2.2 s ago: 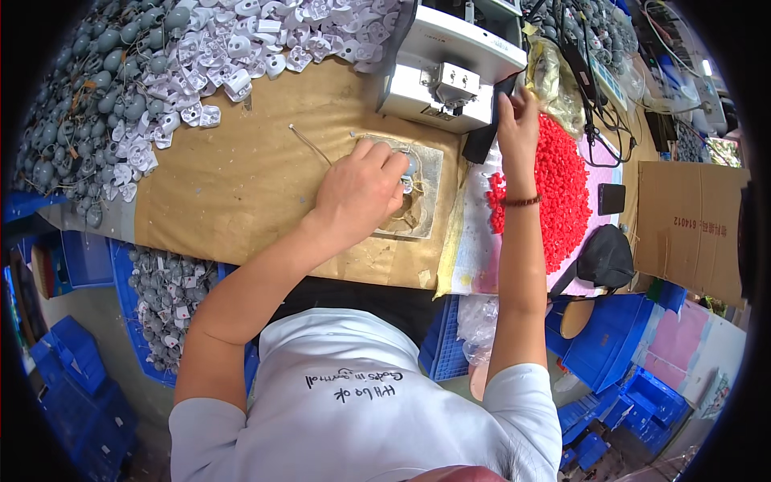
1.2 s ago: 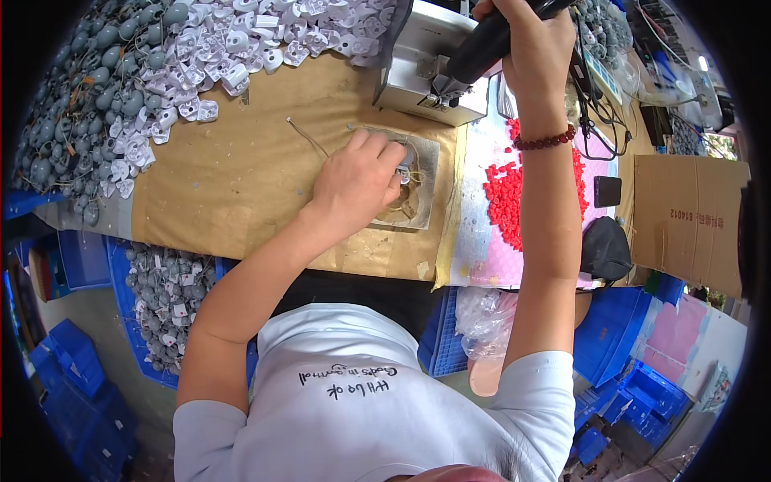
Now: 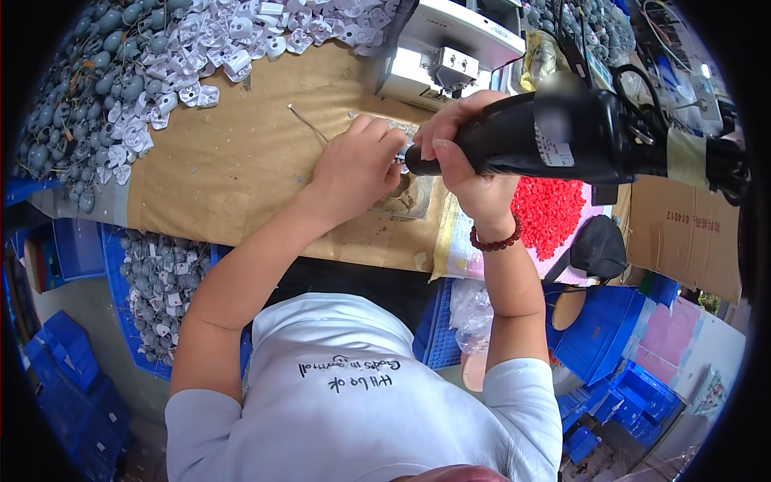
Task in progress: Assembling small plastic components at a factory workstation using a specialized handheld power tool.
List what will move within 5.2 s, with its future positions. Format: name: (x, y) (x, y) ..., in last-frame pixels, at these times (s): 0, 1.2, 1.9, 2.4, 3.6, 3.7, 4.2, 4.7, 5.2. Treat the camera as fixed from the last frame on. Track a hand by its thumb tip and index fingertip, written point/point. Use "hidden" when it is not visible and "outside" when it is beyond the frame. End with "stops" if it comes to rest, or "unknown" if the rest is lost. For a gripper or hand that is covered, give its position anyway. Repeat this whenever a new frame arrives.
black electric screwdriver: (542, 135) hidden (483, 108) stops
white plastic housing: hidden hidden hidden hidden (245, 99) (244, 100) (398, 181) (392, 160) (395, 162)
gray ball with cord: hidden hidden hidden hidden hidden hidden hidden outside (154, 2)
left hand: (390, 167)/(396, 148) (394, 186)/(400, 161) (194, 251)/(192, 246) (245, 87)/(248, 70) (238, 121)/(232, 114) (244, 121)/(234, 115) (379, 178)/(398, 162) (313, 115)/(319, 79) (203, 14)/outside
right hand: (420, 153)/(448, 102) (439, 117)/(434, 119) (513, 146)/(512, 137) (511, 161)/(508, 155) (502, 170)/(504, 166) (498, 173)/(499, 170) (456, 177)/(464, 170) (399, 179)/(398, 168) (432, 169)/(437, 151)

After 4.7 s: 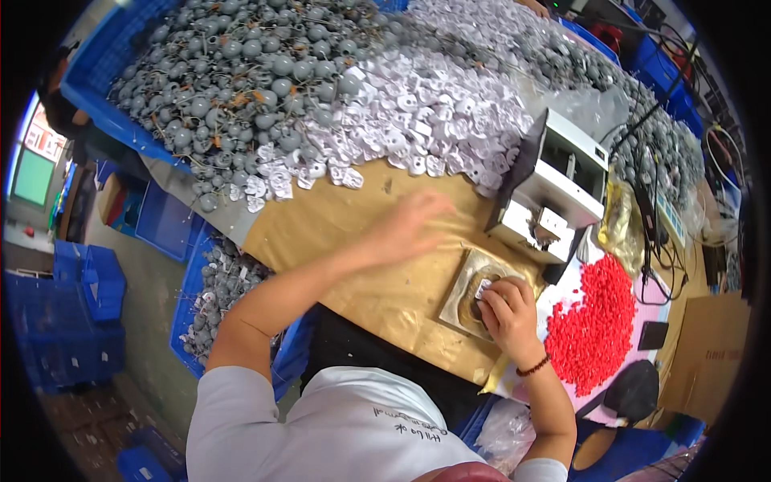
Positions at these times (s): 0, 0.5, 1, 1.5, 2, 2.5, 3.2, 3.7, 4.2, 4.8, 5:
gray ball with cord: (349, 84) (323, 72) (459, 77) (497, 299) (465, 323) (466, 289) (531, 296) (513, 291) (497, 280) (502, 281) (503, 279)
left hand: (435, 236)/(447, 209) (361, 104)/(355, 85) (451, 74)/(464, 60) (473, 298)/(487, 282) (459, 334)/(472, 325) (451, 306)/(480, 285) (468, 308)/(484, 291) (469, 310)/(482, 293) (472, 307)/(480, 296) (482, 298)/(495, 279) (482, 297)/(495, 279)
right hand: (484, 304)/(487, 296) (511, 302)/(519, 288) (546, 304)/(550, 296) (525, 306)/(519, 276) (490, 311)/(487, 297) (499, 321)/(485, 293) (520, 298)/(523, 286) (513, 301)/(517, 283) (487, 292)/(503, 284) (580, 240)/(590, 232) (577, 225)/(585, 221)

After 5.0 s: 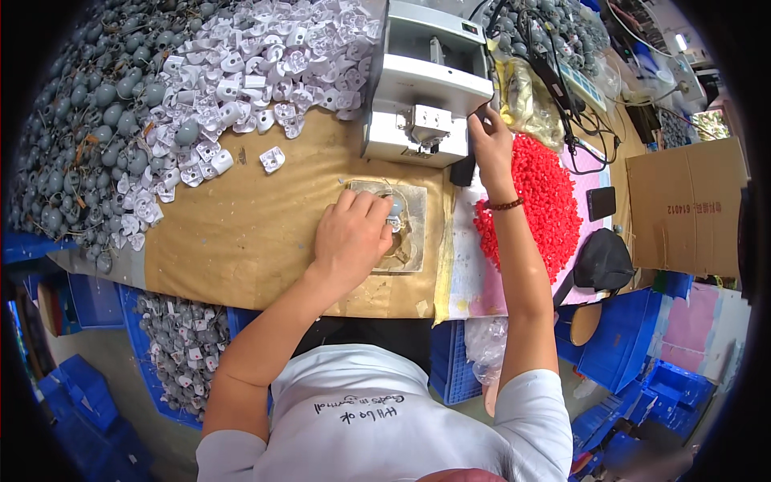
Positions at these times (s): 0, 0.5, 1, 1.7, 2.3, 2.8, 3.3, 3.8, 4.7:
black electric screwdriver: (470, 147) (539, 56) (494, 137) (497, 228) (522, 132) (469, 156) stops
white plastic housing: (393, 223) (394, 224) (393, 224) (394, 227) (395, 228) (396, 233) (386, 240) hidden hidden
white plastic housing: (272, 158) (272, 158) (272, 158) (272, 158) (272, 158) (272, 158) (272, 158) (272, 158) (269, 173)
left hand: (386, 230)/(391, 205) (386, 231)/(389, 207) (384, 231)/(387, 207) (384, 235)/(386, 213) (386, 232)/(386, 208) (389, 236)/(391, 215) (378, 245)/(368, 219) (119, 350)/(109, 343) (269, 198)/(281, 175)
right hand: (471, 116)/(481, 109) (465, 62)/(487, 34) (418, 160)/(448, 96) (400, 233)/(431, 183) (494, 135)/(501, 126) (406, 207)/(405, 200) (428, 163)/(418, 173) (534, 162)/(528, 163) (518, 199)/(513, 187)

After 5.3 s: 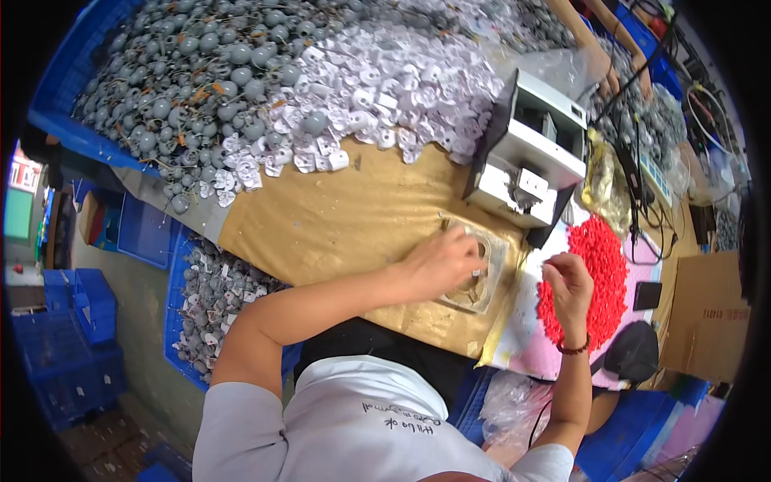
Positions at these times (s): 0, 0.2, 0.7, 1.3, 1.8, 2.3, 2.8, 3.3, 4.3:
gray ball with cord: hidden hidden hidden (376, 18) (489, 84) (449, 279) (442, 292) (459, 281) (489, 259)
left hand: (464, 278)/(483, 263) (467, 275)/(488, 250) (434, 105)/(440, 92) (382, 7)/(379, 5) (520, 60)/(511, 61) (475, 263)/(480, 264) (448, 303)/(457, 283) (449, 281)/(470, 260) (452, 278)/(468, 263)
right hand: (548, 269)/(551, 265) (502, 272)/(507, 265) (471, 279)/(473, 266) (487, 279)/(501, 252) (537, 236)/(555, 212) (503, 278)/(499, 265) (479, 282)/(474, 263) (485, 293)/(478, 274) (489, 271)/(490, 245)

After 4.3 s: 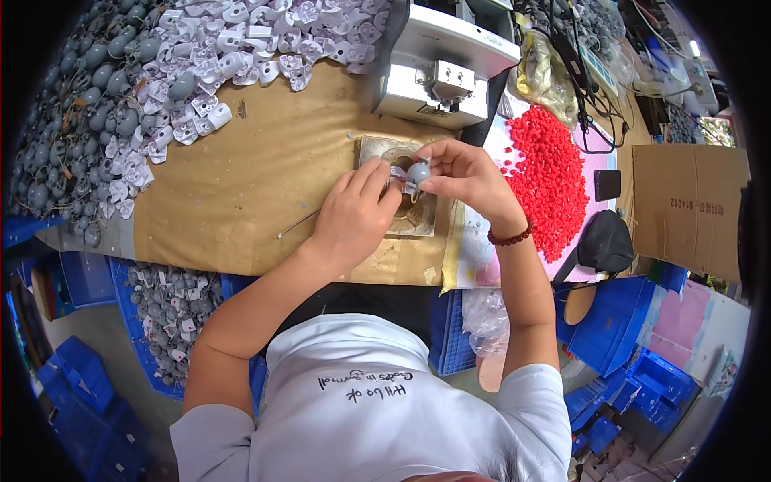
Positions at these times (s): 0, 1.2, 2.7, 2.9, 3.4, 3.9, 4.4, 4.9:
black electric screwdriver: (488, 111) (549, 83) (537, 152) (530, 132) (503, 95) stops
white plastic housing: (399, 177) (408, 184) (404, 178) (404, 181) (404, 187) (406, 188) (406, 188) (141, 321)
gray ball with cord: (419, 174) (406, 166) (407, 164) (407, 166) (408, 170) (412, 174) (409, 173) (145, 308)
left hand: (382, 206)/(396, 183) (395, 191)/(403, 166) (396, 190)/(401, 169) (394, 189)/(400, 168) (396, 189)/(402, 163) (398, 194)/(406, 169) (401, 191)/(407, 166) (145, 328)/(133, 312)
right hand: (423, 188)/(416, 157) (525, 80)/(556, 71) (417, 168)/(447, 111) (418, 159)/(447, 102) (499, 115)/(506, 101) (429, 140)/(428, 143) (450, 127)/(442, 127) (507, 161)/(500, 155)

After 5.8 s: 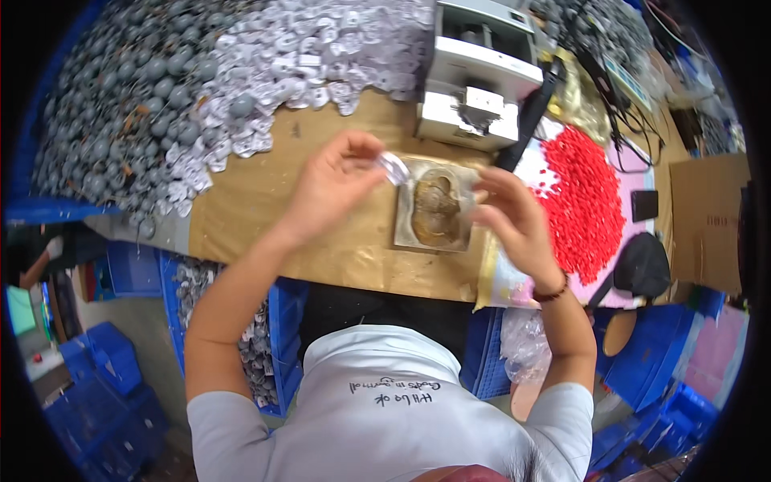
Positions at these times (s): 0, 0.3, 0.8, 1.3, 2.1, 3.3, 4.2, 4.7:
white plastic housing: (393, 169) (452, 311) hidden hidden hidden hidden hidden hidden
white plastic housing: hidden hidden (271, 162) (454, 217) (429, 196) stops
gray ball with cord: hidden hidden hidden hidden hidden (318, 40) (404, 235) (408, 224)
left hand: (381, 170)/(381, 160) (316, 173)/(322, 150) (268, 166)/(270, 150) (432, 219)/(444, 207) (383, 184)/(389, 150) (339, 9)/(330, 9) (426, 247)/(424, 208) (420, 231)/(424, 199)
right hand: (479, 208)/(477, 176) (449, 312)/(439, 305) (528, 341)/(531, 340) (553, 184)/(552, 177) (442, 214)/(439, 205) (474, 155)/(467, 130) (453, 217)/(447, 204) (454, 219)/(440, 199)

